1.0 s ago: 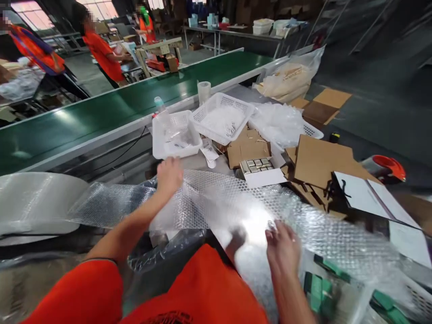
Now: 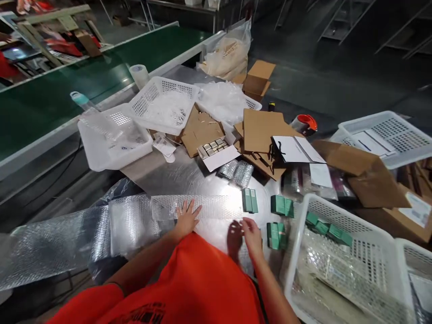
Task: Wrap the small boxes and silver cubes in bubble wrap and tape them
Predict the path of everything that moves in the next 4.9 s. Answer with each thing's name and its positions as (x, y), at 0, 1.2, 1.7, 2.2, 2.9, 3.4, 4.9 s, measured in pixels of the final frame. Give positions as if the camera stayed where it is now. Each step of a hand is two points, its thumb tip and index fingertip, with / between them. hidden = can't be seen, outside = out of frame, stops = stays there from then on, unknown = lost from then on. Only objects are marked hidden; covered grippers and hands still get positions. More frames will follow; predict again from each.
small green box: (246, 201) (247, 196) (237, 210) (214, 209) stops
small green box: (281, 236) (281, 236) (281, 236) (281, 236) (281, 236) (279, 229) (216, 203)
left hand: (197, 220)/(201, 207) (198, 229)/(207, 215) (201, 228)/(209, 214) (200, 228)/(208, 212) (200, 230)/(208, 212) (200, 228)/(207, 213) (213, 205)/(212, 208)
right hand: (239, 221)/(240, 222) (245, 205)/(244, 199) (236, 215)/(240, 212) (216, 214)/(216, 212) (214, 214)/(217, 214) (268, 230)/(273, 229) (213, 210)/(218, 210)

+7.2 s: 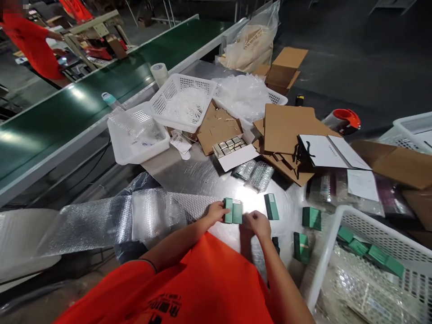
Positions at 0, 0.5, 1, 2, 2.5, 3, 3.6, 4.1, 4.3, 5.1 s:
small green box: (228, 212) (229, 211) (228, 206) (227, 209) (227, 211) (229, 211) (228, 210) (228, 206) (228, 206) (221, 204)
small green box: (238, 212) (238, 207) (237, 208) (235, 212) (236, 210) (237, 209) (238, 210) (238, 207) (238, 207) (231, 205)
right hand: (247, 213)/(247, 219) (238, 213)/(237, 214) (237, 220)/(234, 219) (239, 216)/(237, 214) (235, 218)/(235, 212) (238, 216)/(238, 200) (235, 210)/(241, 205) (226, 211)/(236, 209) (227, 212)/(237, 209) (219, 210)/(231, 207)

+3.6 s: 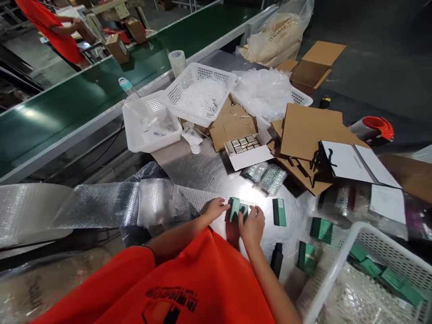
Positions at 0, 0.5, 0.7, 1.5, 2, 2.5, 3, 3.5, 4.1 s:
small green box: (234, 210) (233, 206) (234, 205) (227, 203) (226, 203) (225, 208) (226, 208) (225, 202) (224, 201)
small green box: (235, 208) (235, 205) (236, 205) (230, 202) (228, 202) (228, 207) (227, 206) hidden hidden
small green box: (244, 212) (244, 208) (244, 208) (237, 205) (236, 204) (235, 211) (235, 211) (234, 203) (233, 203)
left hand: (227, 206)/(225, 203) (205, 215)/(212, 207) (203, 221)/(213, 210) (211, 220)/(220, 211) (209, 220)/(220, 210) (216, 210)/(219, 206) (226, 208)/(224, 205) (227, 203)/(222, 203) (224, 205)/(218, 207)
right hand: (241, 211)/(248, 206) (231, 211)/(242, 210) (232, 212)/(243, 210) (224, 209)/(236, 207) (223, 208)/(236, 206) (265, 219)/(272, 220) (257, 214)/(256, 219) (224, 211)/(221, 212) (222, 210)/(220, 211)

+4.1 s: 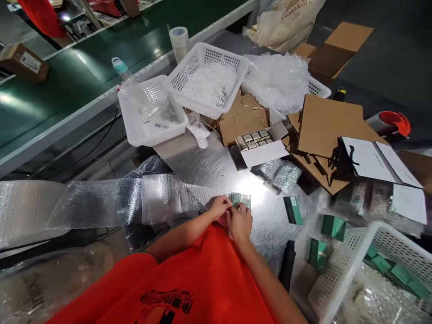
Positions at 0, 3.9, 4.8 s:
bubble wrap strip: (161, 199) (162, 201) (171, 202)
small green box: (236, 200) (254, 203) (252, 206)
left hand: (236, 203)/(229, 205) (238, 209)/(243, 211) (225, 213)/(231, 200)
right hand: (234, 209)/(231, 209) (242, 207)/(256, 200) (247, 207)/(264, 200)

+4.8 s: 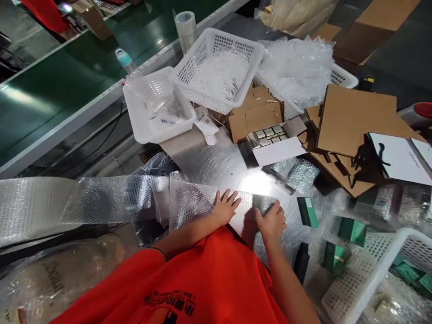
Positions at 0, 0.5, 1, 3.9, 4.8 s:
bubble wrap strip: (179, 201) (139, 202) stops
left hand: (234, 213)/(241, 200) (238, 213)/(244, 205) (233, 211)/(246, 200) (261, 206)/(260, 200) (252, 218)/(262, 213)
right hand: (258, 208)/(276, 201) (290, 234)/(306, 231) (291, 264)/(291, 254) unknown

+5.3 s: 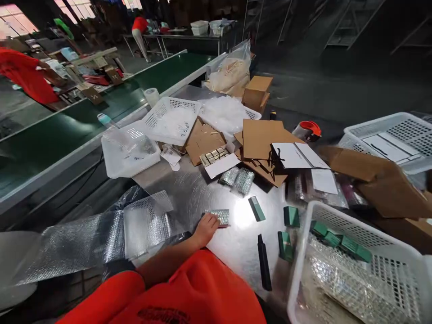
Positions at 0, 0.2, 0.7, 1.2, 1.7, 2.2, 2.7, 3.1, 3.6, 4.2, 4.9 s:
small green box: (219, 218) (220, 217) (213, 215) (217, 214) (222, 213) (221, 209) (220, 206) (220, 192) (218, 197) (216, 204) (217, 205)
yellow tape dispenser: hidden (262, 246) (220, 225) (218, 231) (217, 244) (218, 215) (216, 242) (217, 217) (213, 214) (216, 237) (219, 233)
left hand: (218, 224)/(222, 222) (218, 224)/(222, 225) (216, 223)/(220, 224) (210, 222)/(217, 203) (211, 224)/(219, 206) (211, 215)/(218, 200) (211, 216)/(217, 197) (213, 201)/(216, 191) (206, 213)/(212, 199) (210, 213)/(209, 202) (221, 210)/(216, 199)

